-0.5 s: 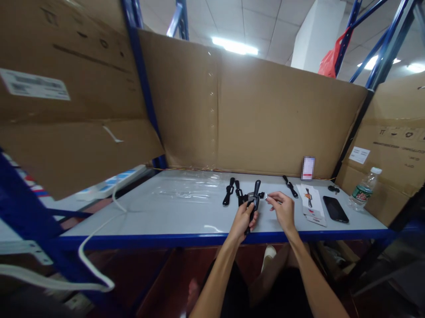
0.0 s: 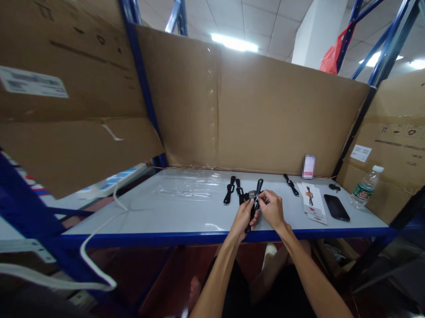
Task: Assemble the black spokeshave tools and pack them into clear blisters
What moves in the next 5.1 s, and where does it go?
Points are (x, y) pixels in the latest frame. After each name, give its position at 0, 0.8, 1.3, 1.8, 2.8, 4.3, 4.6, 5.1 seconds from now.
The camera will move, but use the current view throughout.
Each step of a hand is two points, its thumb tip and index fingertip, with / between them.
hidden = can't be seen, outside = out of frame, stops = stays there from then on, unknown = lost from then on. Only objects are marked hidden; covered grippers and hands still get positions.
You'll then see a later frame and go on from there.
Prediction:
right hand: (261, 198)/(258, 202) (258, 199)/(253, 205) (256, 197)/(249, 199) (255, 195)/(253, 198) (253, 196)/(251, 195) (257, 197)/(255, 203) (255, 201)/(251, 194) (256, 192)/(257, 201)

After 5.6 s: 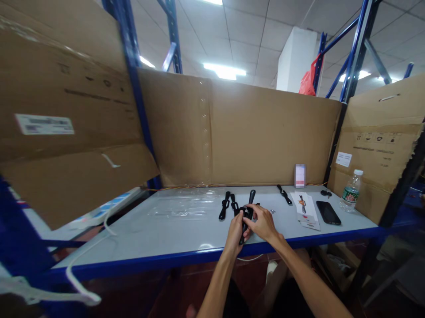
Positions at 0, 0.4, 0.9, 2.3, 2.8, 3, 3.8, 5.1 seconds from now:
right hand: (245, 217)/(244, 207) (246, 216)/(246, 208) (246, 217)/(246, 208) (247, 217)/(247, 208) (247, 215)/(246, 208) (247, 215)/(246, 209) (247, 217)/(247, 206) (250, 211)/(251, 213)

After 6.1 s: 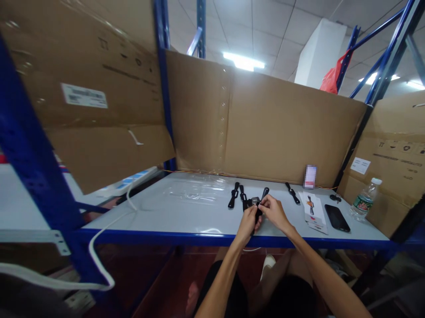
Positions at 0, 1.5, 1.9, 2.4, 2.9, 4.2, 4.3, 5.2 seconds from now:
right hand: (259, 206)/(260, 206) (260, 203)/(251, 200) stops

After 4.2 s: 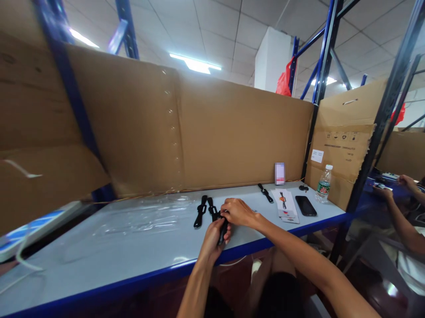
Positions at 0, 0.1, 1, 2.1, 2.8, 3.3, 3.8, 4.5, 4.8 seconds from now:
black spokeshave: (224, 226) (224, 226) (225, 223) (224, 223) (224, 223) (224, 222) (224, 223) (223, 215) (226, 213)
left hand: (227, 218)/(226, 222) (228, 217)/(226, 221) (228, 217)/(225, 220) (226, 216)/(225, 221) (224, 214)/(224, 220) (224, 215)/(225, 219) (225, 215)/(226, 219) (222, 211)/(225, 215) (223, 211)/(227, 221)
right hand: (222, 213)/(221, 215) (222, 212)/(221, 216) (228, 213)/(219, 214) (227, 210)/(222, 212) (223, 211)/(227, 216) (226, 214)/(222, 211) (222, 212)/(227, 212) (234, 206)/(237, 218) (228, 209)/(229, 223)

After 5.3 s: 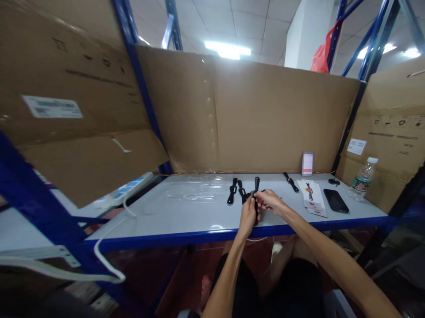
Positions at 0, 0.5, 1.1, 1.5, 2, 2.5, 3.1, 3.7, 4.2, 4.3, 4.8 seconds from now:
left hand: (258, 195)/(259, 199) (257, 200)/(255, 199) (256, 202)/(253, 201) stops
right hand: (255, 195)/(256, 201) (253, 196)/(252, 192) (255, 191)/(249, 192) (254, 194)/(252, 190) (252, 192)/(253, 195) (258, 195)/(249, 194) (254, 194)/(247, 194) (253, 193)/(250, 194) (256, 189)/(255, 197) (258, 188)/(256, 194) (254, 195)/(250, 194)

